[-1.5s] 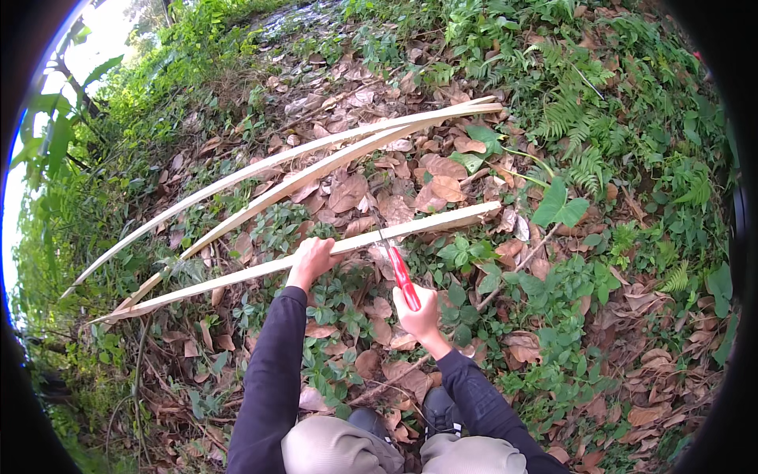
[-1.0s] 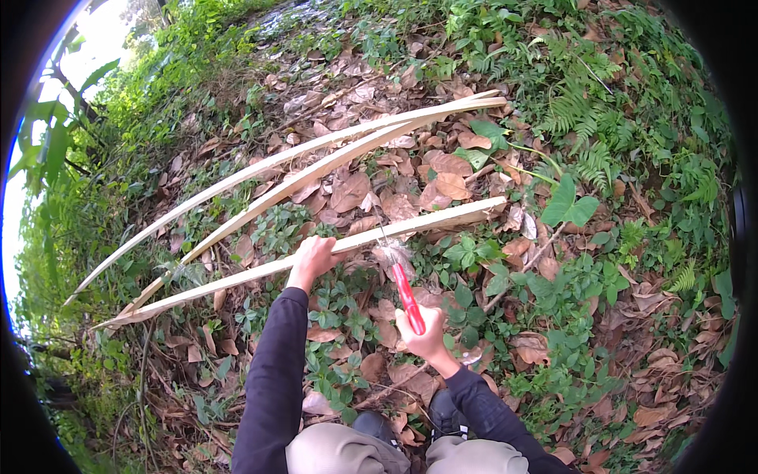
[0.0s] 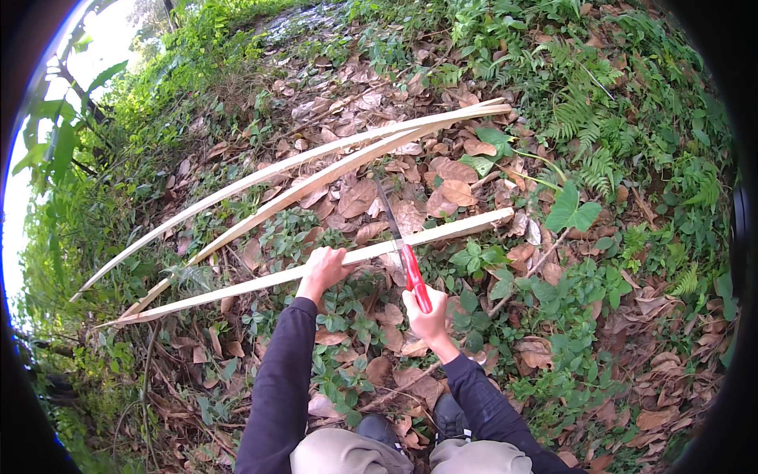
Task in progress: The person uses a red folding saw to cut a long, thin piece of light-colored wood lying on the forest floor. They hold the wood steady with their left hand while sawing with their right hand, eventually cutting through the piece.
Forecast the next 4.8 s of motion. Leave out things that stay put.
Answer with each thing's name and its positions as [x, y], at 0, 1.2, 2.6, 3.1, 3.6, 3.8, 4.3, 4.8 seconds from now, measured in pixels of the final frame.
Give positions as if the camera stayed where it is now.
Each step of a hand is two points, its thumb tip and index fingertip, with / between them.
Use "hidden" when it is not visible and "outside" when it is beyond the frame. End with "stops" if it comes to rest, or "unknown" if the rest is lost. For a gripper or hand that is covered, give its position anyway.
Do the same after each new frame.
red-handled folding saw: [405, 248] [408, 261] [418, 292] [406, 266] [414, 305] [423, 305] [422, 311] [430, 325]
right hand: [406, 291]/[412, 303] [414, 306]/[419, 315] [424, 341]/[431, 351] [412, 313]/[420, 322] [413, 357]/[421, 365] [430, 352]/[437, 359] [426, 358]/[434, 366] [434, 373]/[442, 383]

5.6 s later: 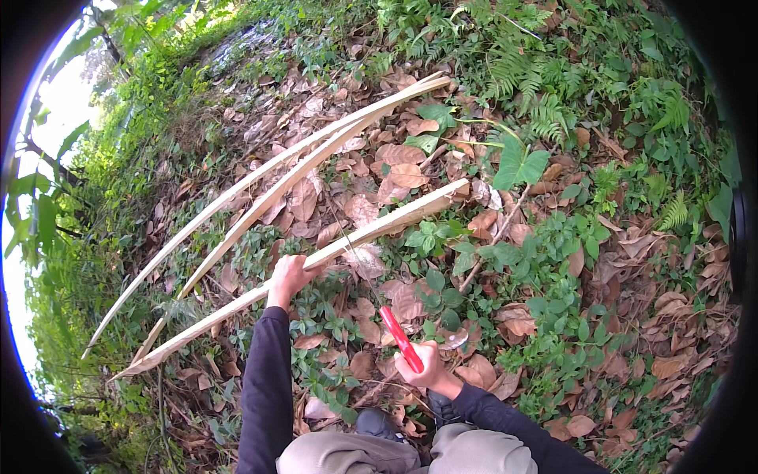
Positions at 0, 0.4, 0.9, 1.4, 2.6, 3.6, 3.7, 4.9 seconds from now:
red-handled folding saw: [384, 309] [403, 327] [415, 339] [448, 361] [355, 244] [360, 256] [362, 258] [395, 306]
right hand: [397, 356]/[406, 362] [416, 371]/[425, 377] [426, 383]/[437, 389] [463, 403]/[475, 407] [372, 285]/[381, 292] [376, 302]/[385, 310] [375, 304]/[384, 310] [408, 350]/[419, 357]

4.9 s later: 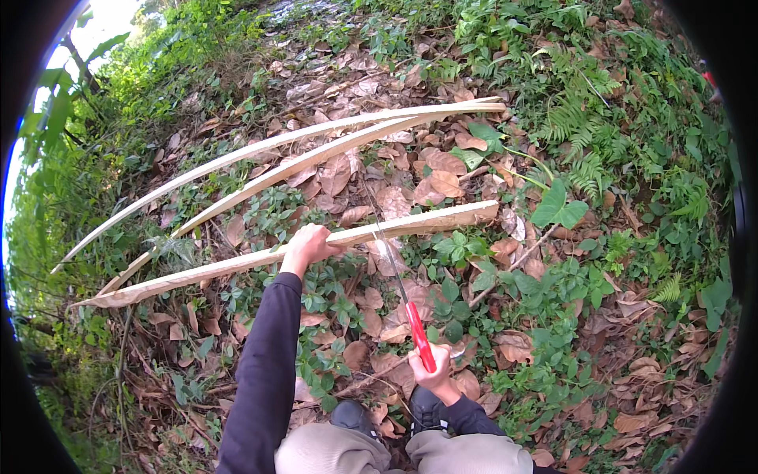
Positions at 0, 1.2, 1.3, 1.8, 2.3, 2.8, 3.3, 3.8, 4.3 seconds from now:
red-handled folding saw: [409, 305] [400, 281] [404, 293] [405, 307] [392, 262] [387, 269] [385, 252] [385, 254] [387, 299]
right hand: [411, 351]/[419, 360] [407, 333]/[415, 342] [410, 345]/[418, 353] [410, 358]/[419, 365] [401, 313]/[411, 323] [393, 322]/[402, 330] [389, 303]/[397, 312] [390, 304]/[398, 314] [393, 349]/[401, 354]

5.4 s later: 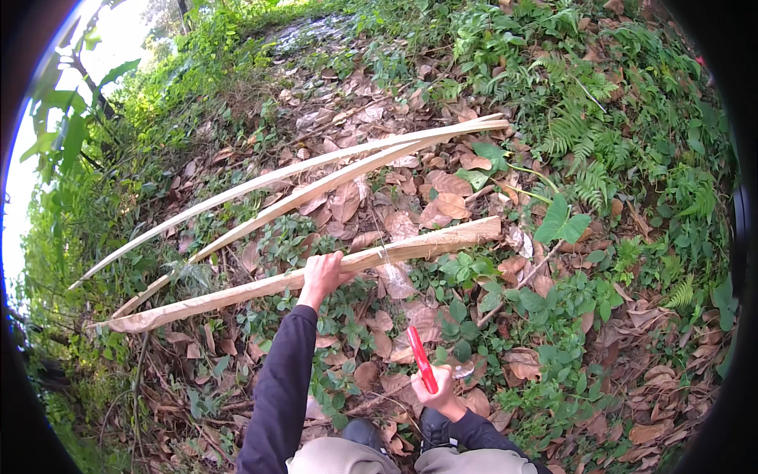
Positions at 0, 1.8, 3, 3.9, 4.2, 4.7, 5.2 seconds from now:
red-handled folding saw: [411, 329] [409, 293] [397, 299] [404, 308] [397, 308] [396, 296] [402, 309]
wide tapered pale wood strip: [298, 278] [304, 284] [307, 285] [309, 291] [307, 292] [311, 292] [307, 297]
left hand: [353, 272]/[336, 263] [351, 287]/[330, 275] [351, 289]/[330, 279] [356, 290]/[340, 277] [355, 292]/[339, 282] [354, 291]/[337, 281] [357, 296]/[341, 288]
right hand: [414, 377]/[423, 384] [413, 342]/[418, 348] [404, 343]/[409, 351] [405, 349]/[410, 355] [401, 348]/[404, 353] [402, 339]/[407, 347] [406, 351]/[409, 355]

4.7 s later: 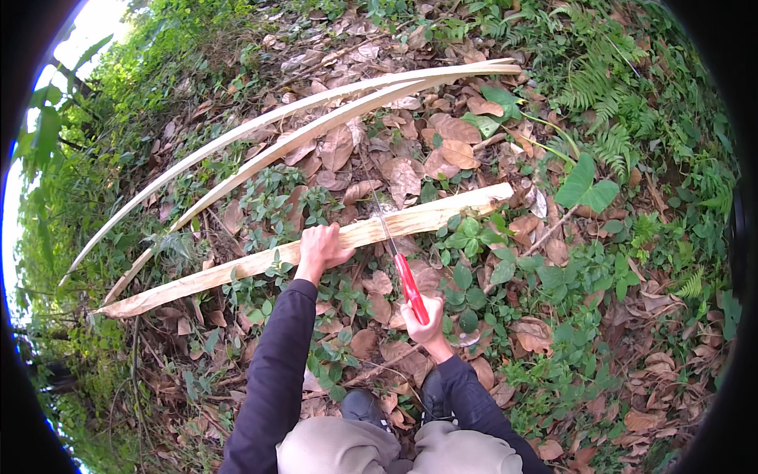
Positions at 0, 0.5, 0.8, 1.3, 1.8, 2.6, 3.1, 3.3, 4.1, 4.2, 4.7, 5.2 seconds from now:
red-handled folding saw: [398, 256] [405, 271] [404, 273] [420, 341] [423, 267] [439, 330] [459, 332] [470, 337] [432, 337] [418, 337] [423, 330] [425, 348]
wide tapered pale wood strip: [303, 250] [299, 256] [297, 256] [300, 242] [300, 252] [303, 273] [307, 279] [292, 274] [276, 283] [285, 286] [289, 285] [291, 274]
left hand: [351, 247]/[332, 237] [354, 254]/[336, 245] [354, 256]/[336, 248] [345, 239]/[326, 231] [348, 235]/[335, 230] [348, 260]/[337, 255] [360, 270]/[348, 264] [365, 270]/[355, 264] [335, 274]/[324, 268] [332, 276]/[321, 270] [334, 277]/[325, 270] [335, 271]/[327, 263]
right hand: [405, 305]/[410, 313] [409, 318]/[412, 322] [409, 320]/[411, 324] [425, 385]/[431, 389] [429, 322]/[435, 331] [444, 381]/[452, 386] [464, 380]/[470, 385] [478, 385]/[484, 390] [438, 384]/[443, 388] [427, 382]/[434, 387] [436, 383]/[441, 391] [438, 397]/[447, 404]

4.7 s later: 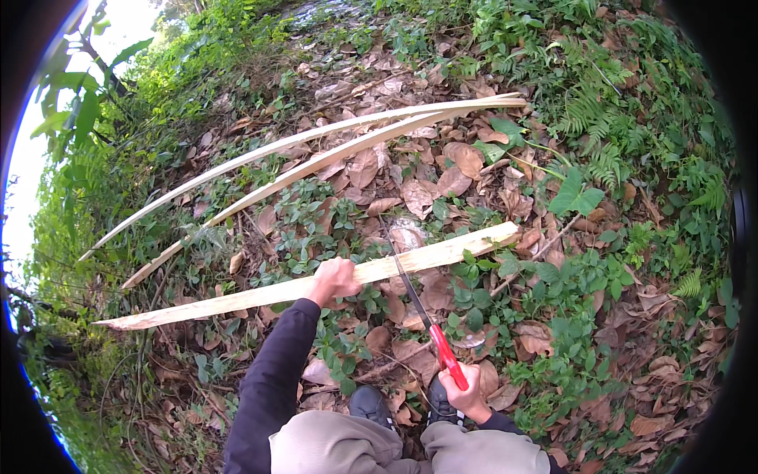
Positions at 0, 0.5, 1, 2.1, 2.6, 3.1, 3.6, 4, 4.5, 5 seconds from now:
red-handled folding saw: [432, 326] [433, 342] [429, 324] [471, 345] [435, 311] [437, 294] [427, 285] [427, 283] stops
wide tapered pale wood strip: [311, 286] [315, 276] [317, 273] [319, 267] [312, 256] [319, 251] [316, 250] [306, 256] [300, 258] [299, 258]
left hand: [353, 280]/[345, 275] [355, 275]/[348, 269] [358, 271]/[352, 261] [361, 263]/[353, 250] [361, 247]/[354, 240] [359, 243]/[349, 233] [359, 244]/[350, 233] [366, 243]/[356, 233] stops
right hand: [442, 376]/[448, 385] [444, 390]/[452, 398] [436, 375]/[442, 385] [470, 397]/[476, 404] [437, 361]/[444, 368] [441, 338]/[443, 337] [434, 329]/[433, 325] [439, 324]/[438, 325] [435, 321]/[438, 330] [437, 316]/[438, 326]

